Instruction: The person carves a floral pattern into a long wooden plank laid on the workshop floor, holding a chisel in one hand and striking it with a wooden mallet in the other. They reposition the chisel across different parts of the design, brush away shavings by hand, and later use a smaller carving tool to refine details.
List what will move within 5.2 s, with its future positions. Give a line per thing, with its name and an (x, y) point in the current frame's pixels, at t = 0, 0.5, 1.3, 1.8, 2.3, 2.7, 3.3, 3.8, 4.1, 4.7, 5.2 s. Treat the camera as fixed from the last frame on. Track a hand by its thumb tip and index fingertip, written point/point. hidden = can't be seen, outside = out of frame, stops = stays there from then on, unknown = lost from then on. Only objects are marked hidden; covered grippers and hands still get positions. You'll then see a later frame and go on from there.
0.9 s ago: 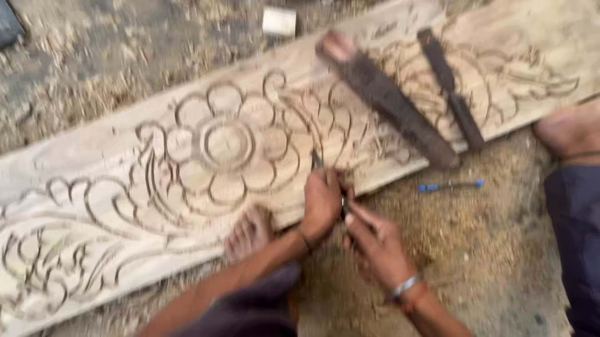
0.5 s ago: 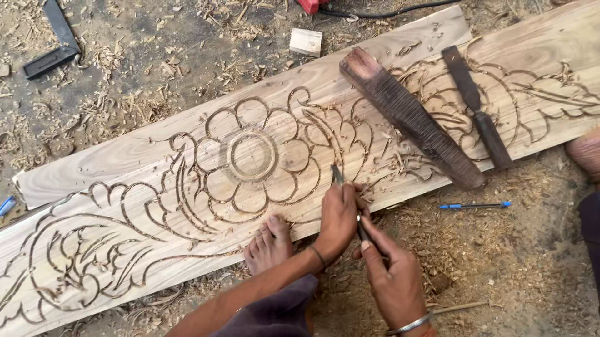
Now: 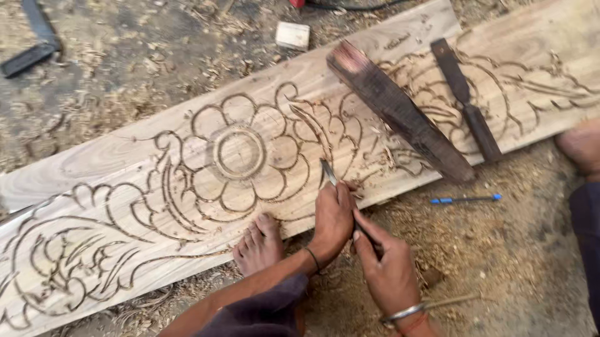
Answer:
small carving chisel with dark handle: (352, 209) (352, 206) (354, 201) (356, 195) (351, 181) (354, 192) (351, 173) (347, 211) (329, 243) (323, 241) (328, 233)
left hand: (346, 183)/(352, 199) (345, 182)/(352, 194) (344, 180)/(355, 185) (349, 173)/(354, 187) (344, 164)/(347, 176) (345, 167)/(355, 173) (344, 157)/(346, 164) (342, 181)/(350, 195) (330, 210)/(336, 221) (326, 211)/(335, 222) (330, 204)/(339, 214)
right hand: (358, 242)/(358, 216) (358, 232)/(358, 207) (364, 229)/(361, 207) (368, 223)/(366, 201) (364, 211)/(361, 187) (362, 212)/(359, 186) (366, 204)/(364, 182) (351, 231)/(354, 205) (329, 272)/(336, 246) (320, 270)/(326, 245) (324, 264)/(331, 237)

